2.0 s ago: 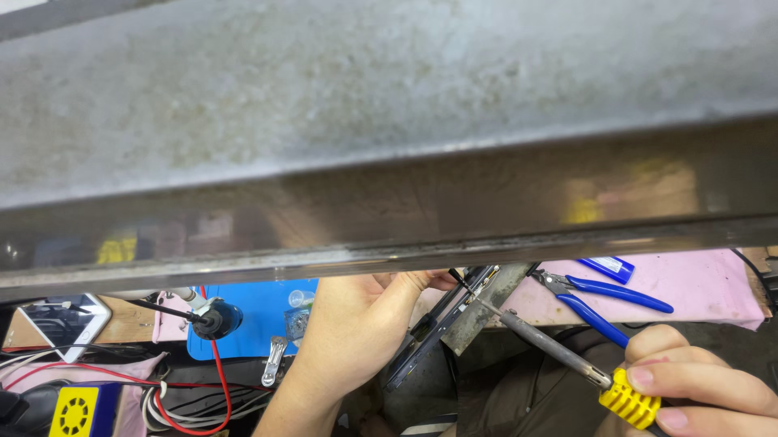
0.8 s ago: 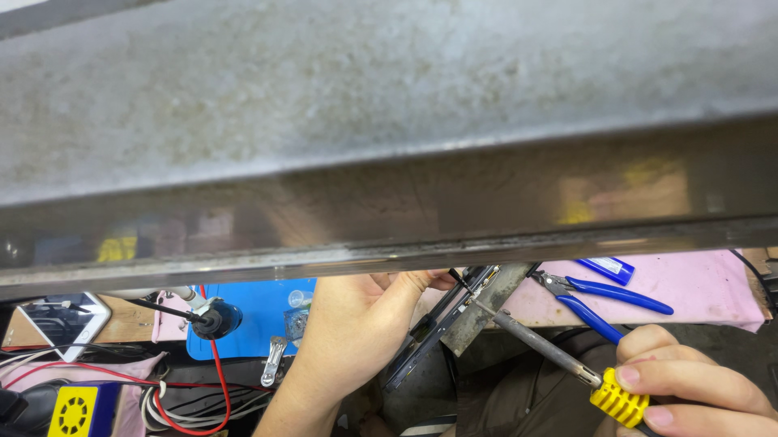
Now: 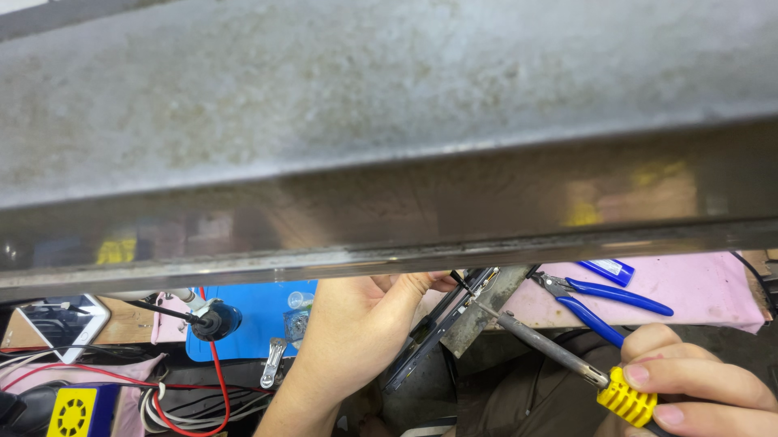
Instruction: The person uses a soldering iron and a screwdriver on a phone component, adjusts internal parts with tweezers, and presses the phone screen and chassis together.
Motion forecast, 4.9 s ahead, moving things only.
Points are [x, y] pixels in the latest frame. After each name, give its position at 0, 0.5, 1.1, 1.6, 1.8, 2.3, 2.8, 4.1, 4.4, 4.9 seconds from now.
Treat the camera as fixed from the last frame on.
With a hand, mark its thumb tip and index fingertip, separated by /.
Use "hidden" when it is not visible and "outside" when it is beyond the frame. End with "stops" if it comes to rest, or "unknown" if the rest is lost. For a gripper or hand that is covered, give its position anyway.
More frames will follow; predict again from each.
yellow-handled soldering iron: [627, 397] [624, 397] [621, 401] [633, 403] [632, 402] [621, 397] [617, 398] [663, 388] [657, 393] [647, 392]
right hand: [629, 405]/[675, 402] [629, 411]/[677, 406] outside/[675, 416] [652, 425]/[684, 407] [642, 411]/[682, 406] [627, 431]/[674, 408] [638, 434]/[669, 407] [669, 406]/[708, 396] [663, 429]/[698, 407] [654, 414]/[680, 397]

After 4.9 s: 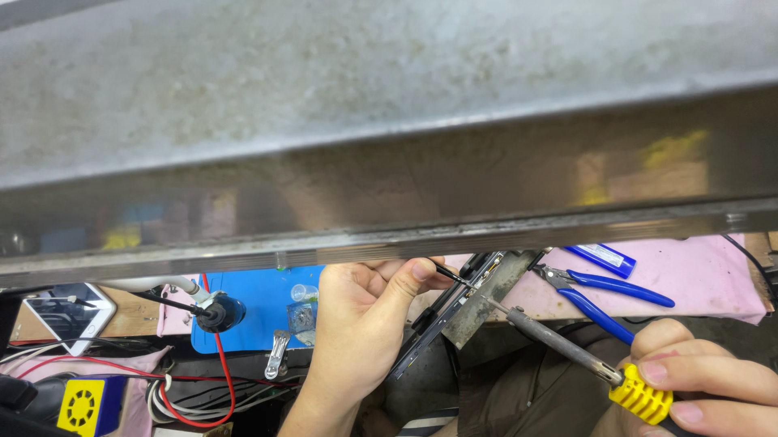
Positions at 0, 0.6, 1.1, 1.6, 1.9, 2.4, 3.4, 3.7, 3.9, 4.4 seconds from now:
yellow-handled soldering iron: [641, 393] [624, 398] [621, 402] [612, 401] [610, 403] [610, 404] [618, 403] [614, 401] stops
black tweezers: [441, 269] [432, 280] stops
left hand: [428, 263]/[442, 262] [416, 274]/[430, 269] [418, 277]/[426, 268] [417, 278]/[427, 270] [418, 279]/[428, 270] [417, 279]/[427, 273] [416, 275]/[427, 268] stops
right hand: [647, 416]/[674, 399] [634, 406]/[675, 403] [622, 417]/[668, 408] [617, 433]/[660, 409] outside/[654, 414] outside/[652, 411] [640, 435]/[660, 409] [630, 432]/[651, 409] [639, 435]/[649, 409] [636, 435]/[649, 411]

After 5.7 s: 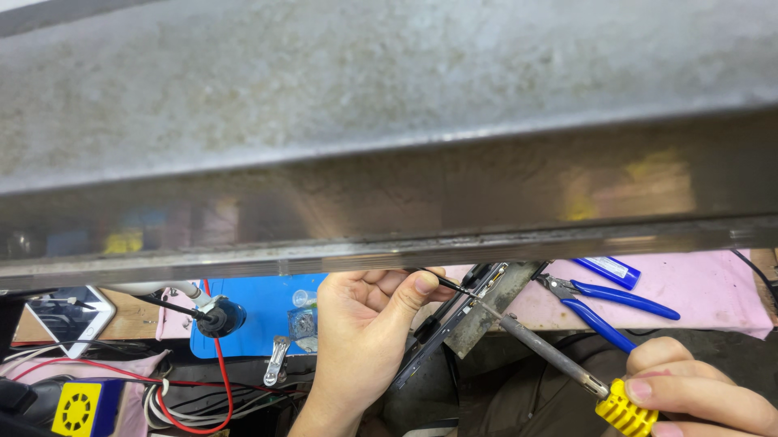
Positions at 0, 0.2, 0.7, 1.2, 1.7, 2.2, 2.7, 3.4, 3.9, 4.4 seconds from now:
right hand: outside/[666, 418] outside/[663, 414] outside/[660, 416] outside/[664, 411] outside/[663, 411] outside/[658, 417] outside/[663, 416] [640, 422]/[649, 381] outside/[668, 410] outside/[667, 412]

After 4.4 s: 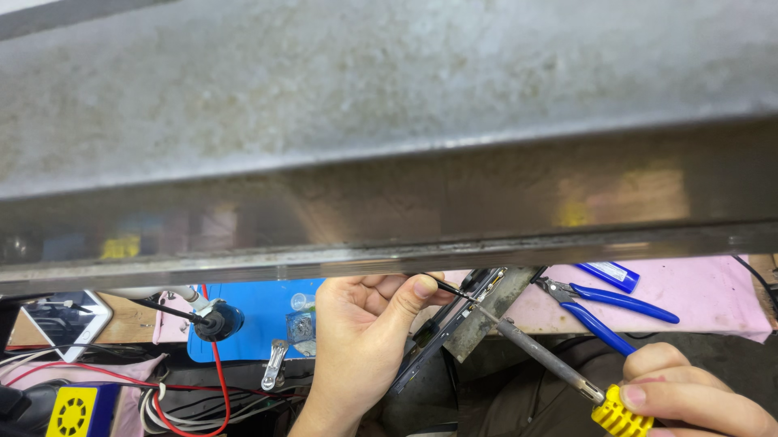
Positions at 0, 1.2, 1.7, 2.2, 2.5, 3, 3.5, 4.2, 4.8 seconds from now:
right hand: outside/[662, 418] outside/[664, 417] outside/[670, 419] outside/[663, 415] outside/[663, 417] [652, 427]/[653, 387] outside/[670, 399] outside/[663, 417] outside/[674, 421]

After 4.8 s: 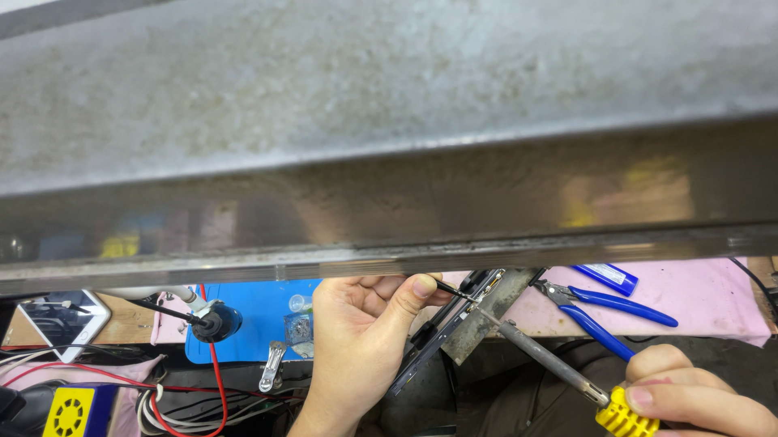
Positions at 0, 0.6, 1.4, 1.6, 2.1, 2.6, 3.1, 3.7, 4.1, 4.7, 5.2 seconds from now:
yellow-handled soldering iron: [627, 414] [623, 416] [634, 414] [629, 413] [618, 411] [629, 402] [665, 376] [773, 410] outside hidden hidden
black tweezers: [439, 284] [441, 283] [442, 283] [442, 281] [442, 285] [382, 284] [350, 379] [518, 359] [489, 385] outside outside
black smartphone: [440, 329] [440, 329] [440, 329] [440, 329] [440, 329] [440, 329] [440, 329] [535, 280] [534, 323] [543, 349] [533, 376]
left hand: [428, 280]/[435, 267] [429, 280]/[434, 263] [432, 280]/[439, 268] [430, 278]/[440, 266] [428, 282]/[433, 267] [391, 292]/[378, 265] [412, 344]/[387, 338] [503, 329]/[533, 288] [508, 359]/[504, 304] [469, 434]/[438, 380] [507, 415]/[499, 393]
right hand: outside/[665, 423] outside/[658, 398] outside/[662, 419] outside/[664, 419] outside/[661, 418] [656, 433]/[675, 418] [649, 403]/[698, 395] [735, 425]/outside outside [720, 91]/[693, 58] [662, 381]/[623, 354]

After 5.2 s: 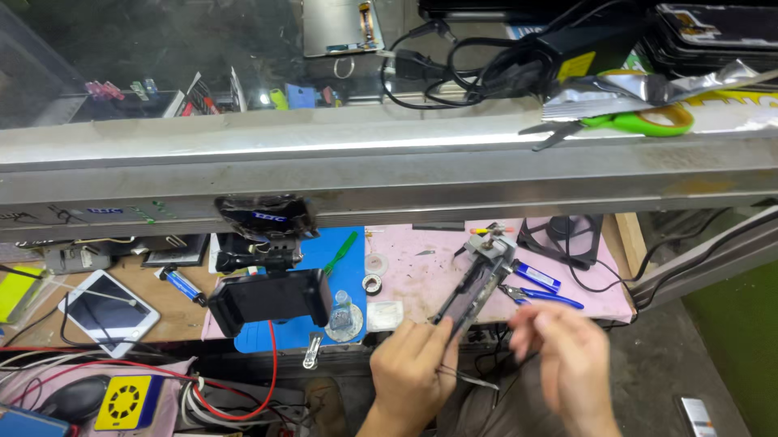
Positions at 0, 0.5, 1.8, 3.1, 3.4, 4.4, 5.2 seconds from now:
black tweezers: [459, 375] outside hidden outside outside outside outside
black smartphone: [467, 303] [462, 329] [327, 435] outside outside outside outside
left hand: [455, 331]/[449, 315] [441, 374]/[449, 363] outside/[317, 411] outside/[337, 425] outside/[307, 432] outside outside
right hand: [544, 311]/[524, 302] [519, 344]/[479, 330] [539, 357]/[539, 343] outside outside outside outside

